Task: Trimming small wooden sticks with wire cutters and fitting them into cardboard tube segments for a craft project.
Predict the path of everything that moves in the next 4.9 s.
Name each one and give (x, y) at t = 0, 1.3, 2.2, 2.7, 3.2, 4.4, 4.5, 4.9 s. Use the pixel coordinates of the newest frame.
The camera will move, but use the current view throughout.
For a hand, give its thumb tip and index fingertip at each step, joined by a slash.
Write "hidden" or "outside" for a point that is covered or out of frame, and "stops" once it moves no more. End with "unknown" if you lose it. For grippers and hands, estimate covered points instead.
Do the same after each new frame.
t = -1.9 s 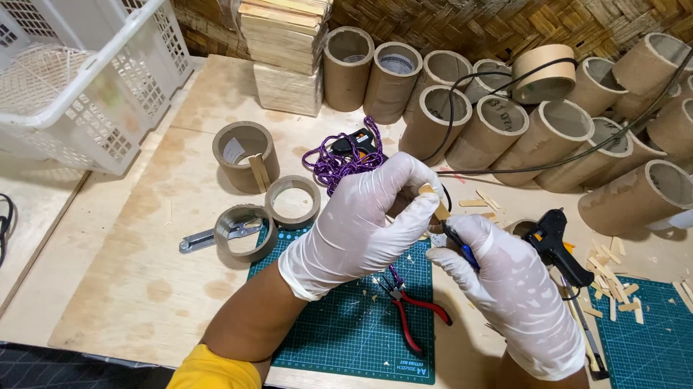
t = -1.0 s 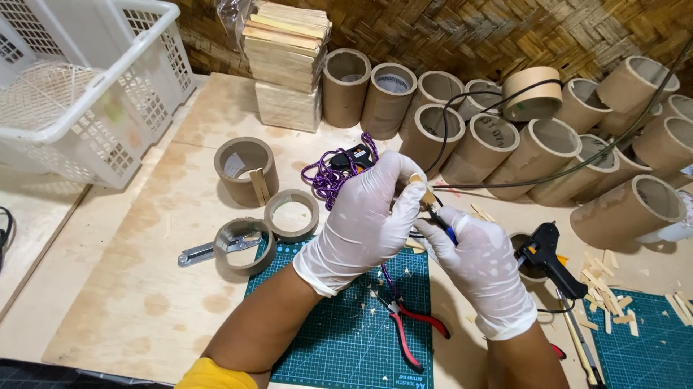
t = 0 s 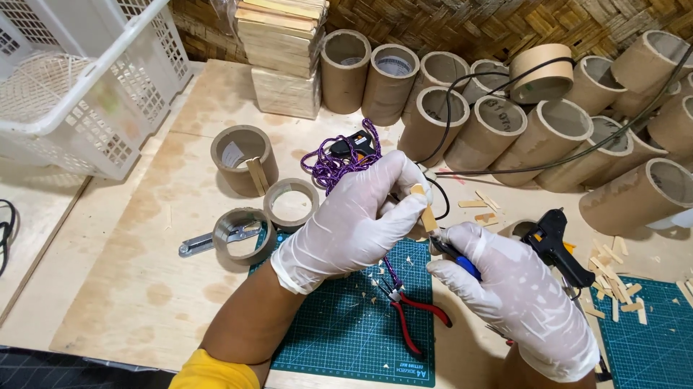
short flat wooden stick piece: (424, 210) (420, 203) (411, 194) (422, 208) (421, 218) (405, 197) (411, 202) (419, 207)
blue-handled wire cutters: (456, 257) (446, 239) (448, 246) (451, 255) (450, 261) (461, 254) (453, 253) (449, 253)
left hand: (424, 196)/(423, 201) (419, 192)/(417, 194) (408, 179)/(405, 184) (419, 194)/(419, 194) (421, 205)/(419, 208) (402, 184)/(399, 189) (409, 187)/(405, 192) (417, 195)/(412, 195)
right hand: (433, 263)/(435, 240) (423, 243)/(434, 228) (421, 246)/(411, 226) (425, 259)/(430, 246) (425, 266)/(423, 246) (441, 258)/(428, 241) (433, 258)/(422, 234) (425, 259)/(427, 243)

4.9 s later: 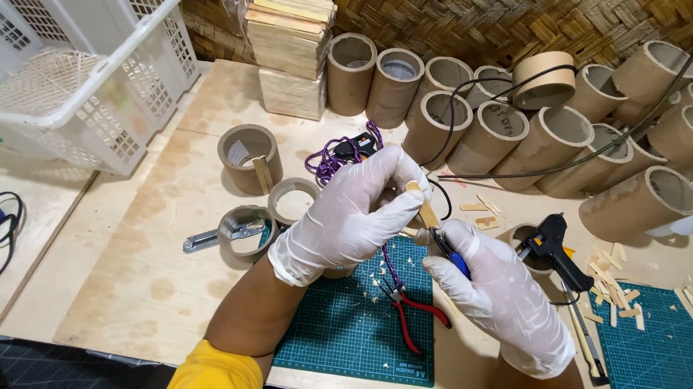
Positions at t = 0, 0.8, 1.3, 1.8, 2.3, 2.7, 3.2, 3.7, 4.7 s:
short flat wooden stick piece: (423, 205) (382, 252) (388, 258) (413, 259) (439, 235) (449, 214) (455, 178) (484, 190) (445, 206)
blue-handled wire cutters: (450, 253) (406, 286) (408, 292) (443, 297) (468, 275) (477, 253) (471, 227) (481, 241) (467, 257)
left hand: (422, 193)/(417, 194) (380, 246)/(376, 248) (384, 251)/(380, 252) (410, 254)/(408, 252) (433, 229)/(429, 228) (448, 209)/(446, 206) (459, 202)/(474, 165) (430, 189)/(477, 173) (447, 204)/(471, 193)
right hand: (427, 258)/(429, 243) (391, 288)/(396, 293) (393, 296)/(393, 296) (422, 302)/(427, 298) (441, 281)/(445, 278) (442, 258)/(452, 244) (436, 227)/(448, 212) (444, 252)/(450, 269) (442, 259)/(442, 218)

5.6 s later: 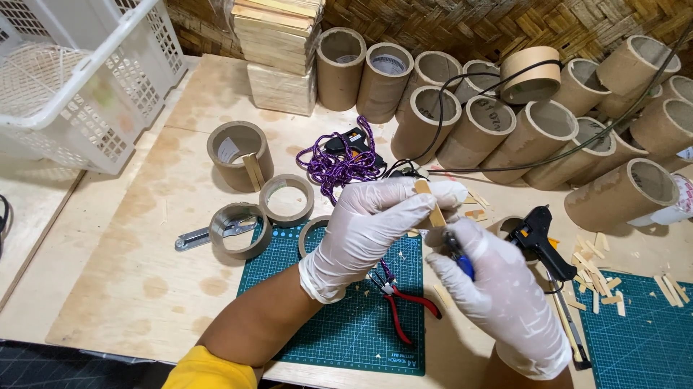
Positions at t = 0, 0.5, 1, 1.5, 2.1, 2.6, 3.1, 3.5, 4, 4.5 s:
short flat wooden stick piece: (431, 204) (431, 213) (428, 203) (424, 198) (423, 197) (427, 199) (443, 187) (457, 176) (456, 174) (421, 184)
blue-handled wire cutters: (459, 256) (511, 228) (469, 231) (446, 249) (443, 246) (443, 244) (454, 237) (458, 223) (456, 218) (437, 234)
left hand: (432, 201)/(452, 193) (429, 204)/(452, 225) (428, 197)/(457, 197) (431, 196)/(448, 181) (425, 194)/(445, 180) (429, 196)/(448, 182) (447, 209)/(456, 166) (470, 225)/(470, 202) (468, 232)/(464, 169) (425, 178)/(421, 173)
right hand: (433, 255)/(434, 239) (461, 207)/(458, 207) (443, 233)/(423, 197) (423, 249)/(437, 248) (420, 248)/(431, 233) (420, 245)/(427, 218) (427, 230)/(432, 209) (462, 220)/(452, 227) (453, 220)/(442, 224) (409, 233)/(425, 237)

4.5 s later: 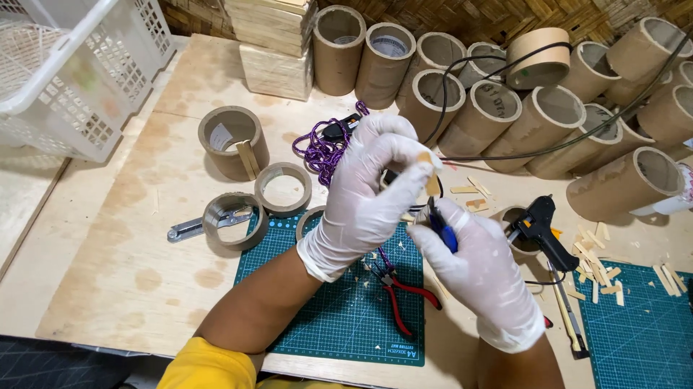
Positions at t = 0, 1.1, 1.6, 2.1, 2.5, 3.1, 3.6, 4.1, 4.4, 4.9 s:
short flat wooden stick piece: (429, 175) (428, 190) (427, 190) (428, 190) (428, 190) (427, 193) (464, 171) (453, 162) (439, 167) (439, 174)
blue-handled wire cutters: (441, 226) (442, 238) (442, 237) (443, 238) (443, 237) (442, 237) (463, 219) (450, 202) (446, 210) (431, 225)
left hand: (432, 168)/(429, 163) (431, 179)/(423, 182) (430, 179)/(424, 181) (431, 178)/(423, 182) (432, 178)/(426, 182) (432, 182)/(425, 185) (472, 249)/(492, 176) (472, 217)/(474, 184) (466, 192)/(466, 136) (365, 116)/(383, 127)
right hand: (412, 225)/(429, 229) (418, 242)/(425, 234) (418, 239)/(427, 231) (421, 239)/(425, 224) (421, 240)/(427, 229) (419, 242)/(428, 228) (430, 240)/(446, 221) (435, 212)/(435, 190) (422, 218)/(422, 214) (395, 237)/(440, 246)

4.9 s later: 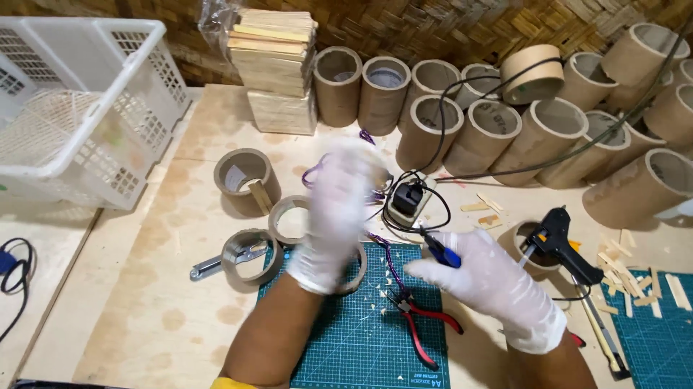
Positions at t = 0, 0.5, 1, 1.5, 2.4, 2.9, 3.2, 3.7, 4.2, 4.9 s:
short flat wooden stick piece: (440, 202) (436, 216) (448, 222) (459, 229) (435, 225) (445, 226) (422, 219) (428, 226) (431, 231) (433, 238)
blue-handled wire cutters: (440, 251) (483, 241) (503, 238) (509, 239) (483, 287) (470, 280) (470, 269) (456, 266) (454, 272) (452, 274)
left hand: (363, 155)/(382, 163) (431, 204)/(432, 205) (445, 241)/(450, 229) (450, 248)/(459, 238) (431, 222)/(430, 215) (440, 231)/(437, 225) (416, 206)/(417, 204) (423, 216)/(425, 209) (424, 222)/(426, 217) (427, 229)/(431, 221)
right hand: (405, 264)/(451, 271) (440, 243)/(444, 235) (451, 228)/(453, 227) (454, 230)/(461, 229) (450, 246)/(452, 240) (458, 252)/(452, 252) (453, 261)/(441, 254) (432, 269)/(425, 235) (431, 277)/(426, 237) (432, 278)/(446, 266)

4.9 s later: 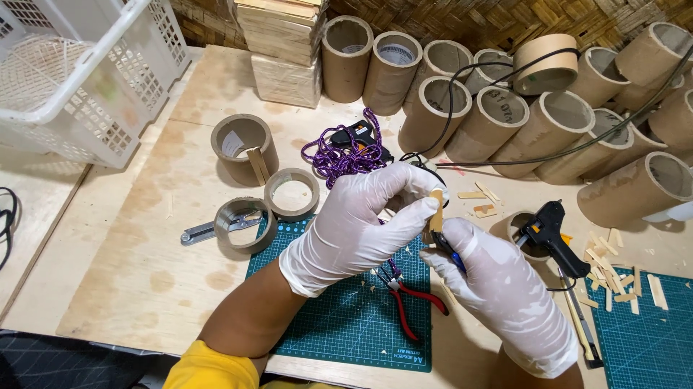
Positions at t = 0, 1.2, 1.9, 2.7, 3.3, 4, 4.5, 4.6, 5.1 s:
short flat wooden stick piece: (436, 212) (428, 201) (429, 207) (446, 196) (459, 178) (444, 184) (418, 180) (419, 183) (436, 200)
blue-handled wire cutters: (448, 253) (438, 254) (447, 252) (460, 244) (464, 223) (449, 228) (456, 243) (460, 243) (451, 242)
left hand: (432, 203)/(437, 195) (424, 188)/(420, 191) (426, 196)/(424, 197) (445, 221)/(447, 188) (482, 219)/(476, 202) (441, 189)/(446, 160) (420, 173)/(413, 183) (423, 175)/(418, 183) (439, 196)/(431, 202)
right hand: (427, 256)/(443, 245) (414, 256)/(411, 234) (426, 254)/(436, 249) (422, 248)/(439, 231) (471, 212)/(453, 218) (405, 234)/(444, 248) (433, 243)/(420, 226) (439, 238)/(423, 210) (428, 246)/(438, 220)

